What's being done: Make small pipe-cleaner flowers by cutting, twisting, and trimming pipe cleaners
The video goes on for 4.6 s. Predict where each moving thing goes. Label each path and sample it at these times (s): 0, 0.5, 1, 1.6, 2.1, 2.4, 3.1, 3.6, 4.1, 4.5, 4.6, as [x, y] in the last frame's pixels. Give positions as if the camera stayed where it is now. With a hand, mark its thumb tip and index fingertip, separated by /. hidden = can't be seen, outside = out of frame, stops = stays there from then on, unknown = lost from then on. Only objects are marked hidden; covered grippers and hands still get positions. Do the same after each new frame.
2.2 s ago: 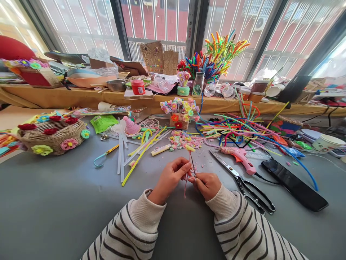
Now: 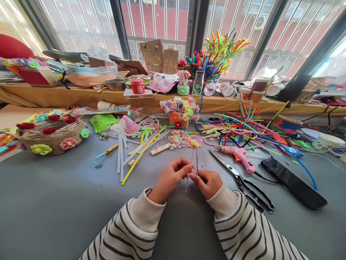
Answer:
yellow and pink pipe-cleaner flower with pink stem: [191, 159] [189, 157] [191, 157] [192, 154] [194, 155] [194, 154] [196, 155] [198, 155] [196, 156] stops

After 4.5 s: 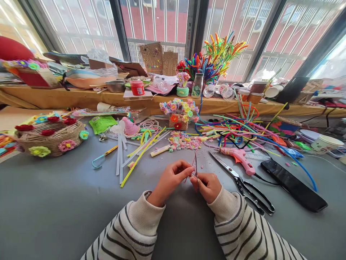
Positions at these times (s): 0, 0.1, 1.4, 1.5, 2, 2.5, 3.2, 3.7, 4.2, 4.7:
right hand: [191, 177]/[197, 192] [190, 178]/[197, 192] [195, 172]/[200, 187] [196, 171]/[200, 187] [188, 182]/[195, 194] [188, 180]/[195, 193] [189, 178]/[196, 193] [186, 183]/[195, 192] stops

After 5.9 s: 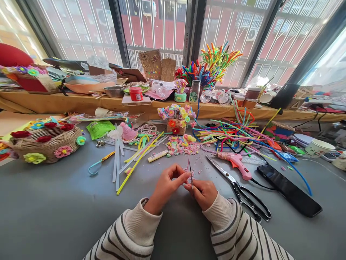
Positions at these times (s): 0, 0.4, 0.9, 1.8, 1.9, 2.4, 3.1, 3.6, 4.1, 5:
yellow and pink pipe-cleaner flower with pink stem: [188, 160] [188, 160] [195, 161] [189, 163] [190, 164] [189, 164] [190, 166] [190, 166] [186, 165] [193, 165]
left hand: [190, 175]/[184, 180] [187, 173]/[183, 178] [190, 177]/[187, 182] [188, 173]/[186, 176] [188, 174]/[186, 178] [189, 175]/[186, 180] [189, 176]/[186, 181] [189, 174]/[185, 181] [185, 170]/[186, 177] [190, 176]/[191, 181]

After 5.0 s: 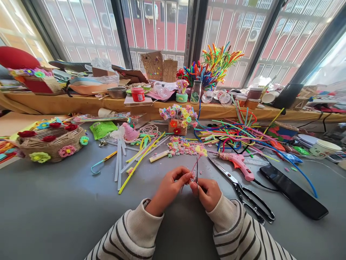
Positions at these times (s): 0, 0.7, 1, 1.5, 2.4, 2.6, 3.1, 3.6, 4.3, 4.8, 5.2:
left hand: [192, 175]/[192, 181] [190, 174]/[192, 176] [190, 174]/[191, 178] [189, 173]/[190, 173] [188, 171]/[188, 177] [188, 171]/[187, 177] [189, 173]/[188, 176] [187, 171]/[188, 171] [188, 173]/[188, 175] [185, 170]/[184, 172] [186, 171]/[186, 173]
right hand: [191, 183]/[197, 198] [192, 181]/[202, 194] [195, 176]/[204, 190] [194, 178]/[203, 194] [190, 181]/[199, 196] [190, 182]/[199, 198] [192, 183]/[201, 198] [191, 184]/[202, 193] [192, 178]/[204, 191] [192, 178]/[204, 192] [196, 172]/[203, 194]

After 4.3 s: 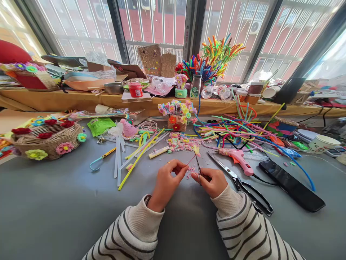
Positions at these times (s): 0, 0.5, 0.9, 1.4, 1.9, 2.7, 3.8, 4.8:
small metal thread snips: [199, 168] [197, 168] [199, 166] [197, 166] [195, 170] [194, 169] [190, 169] [191, 169]
right hand: [192, 174]/[203, 187] [191, 174]/[203, 187] [196, 168]/[202, 189] [193, 171]/[203, 189] [189, 178]/[202, 190] [190, 176]/[196, 189] [186, 175]/[193, 189] [187, 179]/[192, 187]

